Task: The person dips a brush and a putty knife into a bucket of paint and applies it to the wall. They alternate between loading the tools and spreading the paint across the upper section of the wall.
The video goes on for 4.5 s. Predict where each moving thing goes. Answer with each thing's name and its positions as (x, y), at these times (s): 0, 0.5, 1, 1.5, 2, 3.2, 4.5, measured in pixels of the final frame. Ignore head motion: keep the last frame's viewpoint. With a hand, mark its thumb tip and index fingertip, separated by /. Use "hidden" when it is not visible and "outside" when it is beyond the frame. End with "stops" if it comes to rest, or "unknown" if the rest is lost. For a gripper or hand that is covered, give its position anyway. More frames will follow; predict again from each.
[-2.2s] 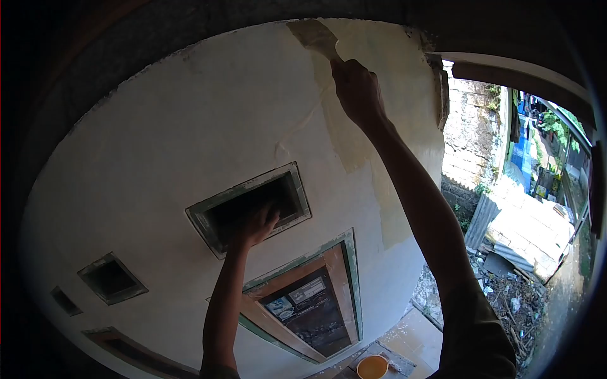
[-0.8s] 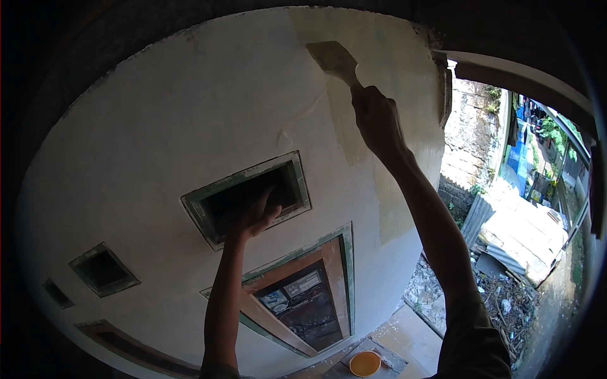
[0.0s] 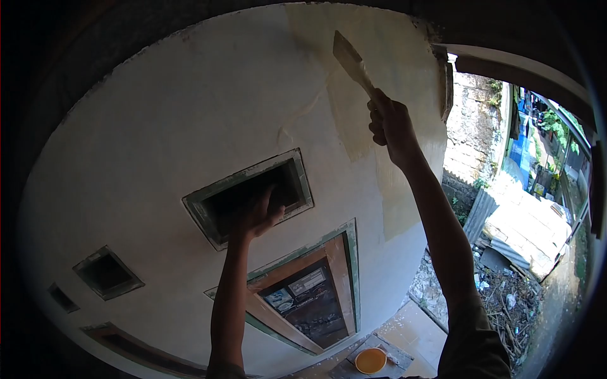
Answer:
wide paint brush: (356, 66) (320, 22) (340, 41) (342, 82) (330, 48) (332, 74) (336, 59)
right hand: (374, 94)/(372, 115) (327, 45)/(338, 52) (357, 70)/(358, 76) (360, 110)/(362, 114) (346, 75)/(352, 82) (345, 101)/(349, 105) (347, 86)/(352, 92)

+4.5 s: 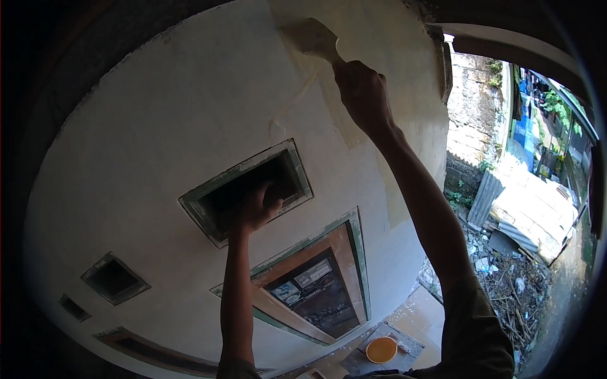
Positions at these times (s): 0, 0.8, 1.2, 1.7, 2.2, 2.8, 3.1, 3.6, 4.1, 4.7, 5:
wide paint brush: (322, 44) (357, 160) (399, 297) (384, 343) (382, 347) (385, 351) (387, 354) (388, 354) (388, 354) (395, 340) (418, 268)
right hand: (336, 71)/(341, 76) (369, 190)/(375, 194) (404, 311)/(409, 316) (388, 349)/(393, 353) (383, 351)/(383, 353) (387, 356)/(391, 359) (389, 358)/(394, 362) (390, 359)/(395, 362) (390, 360)/(395, 363) (404, 347)/(401, 354) (430, 283)/(425, 292)

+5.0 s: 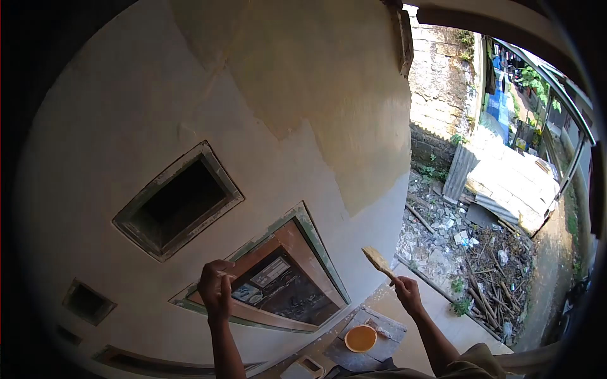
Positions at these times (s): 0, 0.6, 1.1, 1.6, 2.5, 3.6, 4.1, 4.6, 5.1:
wide paint brush: (380, 263) outside (323, 2) outside (336, 28) (334, 13) (353, 53) (347, 70) outside
left hand: (230, 275)/(232, 272) (205, 197)/(198, 191) stops
right hand: (395, 279)/(391, 289) (343, 7)/(343, 7) (339, 24)/(341, 31) outside (355, 52)/(359, 59) (348, 38)/(355, 47) (366, 77)/(373, 86) (361, 93)/(368, 101) (339, 11)/(346, 19)

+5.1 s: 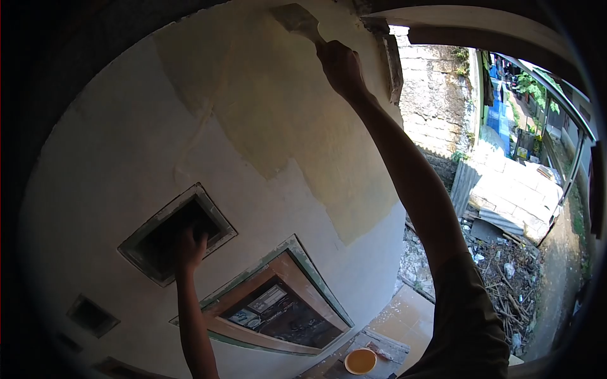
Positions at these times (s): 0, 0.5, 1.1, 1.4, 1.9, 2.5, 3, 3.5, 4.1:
wide paint brush: (303, 24) (328, 80) (314, 63) (337, 92) (325, 40) (382, 266) (372, 352) (364, 358) (362, 360)
left hand: (204, 233)/(195, 222) (203, 233)/(196, 223) (205, 233)/(195, 222) (205, 233)/(195, 222) (204, 233)/(194, 222) (226, 272)/(223, 268) (339, 353)/(337, 350) (347, 366)/(341, 362) (348, 366)/(343, 362)
right hand: (318, 49)/(326, 56) (341, 102)/(349, 107) (328, 88)/(337, 95) (352, 115)/(359, 121) (340, 66)/(345, 67) (391, 280)/(397, 286) (377, 359)/(383, 363) (363, 363)/(366, 365) (362, 364)/(366, 367)

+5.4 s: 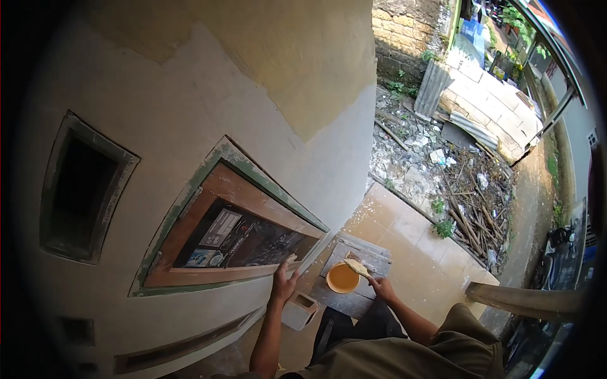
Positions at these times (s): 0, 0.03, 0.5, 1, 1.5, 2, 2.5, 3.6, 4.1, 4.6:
wide paint brush: (360, 270) (362, 266) (391, 35) hidden outside outside hidden outside hidden outside
left hand: (299, 269)/(295, 258) (293, 266)/(289, 253) (205, 128)/(214, 97) (222, 113)/(240, 84) stops
right hand: (368, 278)/(371, 285) (371, 274)/(373, 282) (417, 66)/(414, 85) outside outside outside outside outside outside outside

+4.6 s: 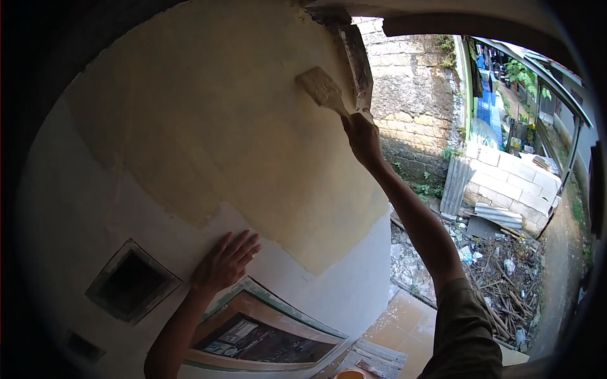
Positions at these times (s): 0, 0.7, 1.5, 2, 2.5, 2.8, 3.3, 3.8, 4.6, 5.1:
wide paint brush: (327, 94) (321, 91) (363, 355) (353, 378) outside (352, 378) outside outside (170, 97) (195, 76)
left hand: (245, 266)/(258, 247) (244, 267)/(258, 247) (307, 350)/(300, 349) outside/(319, 372) outside/(330, 378) outside outside outside/(307, 369) (169, 312)/(172, 297) (187, 288)/(182, 266)
right hand: (341, 116)/(350, 122) (337, 118)/(346, 125) (370, 364)/(376, 370) outside outside outside outside outside (193, 127)/(216, 131) (223, 100)/(221, 95)

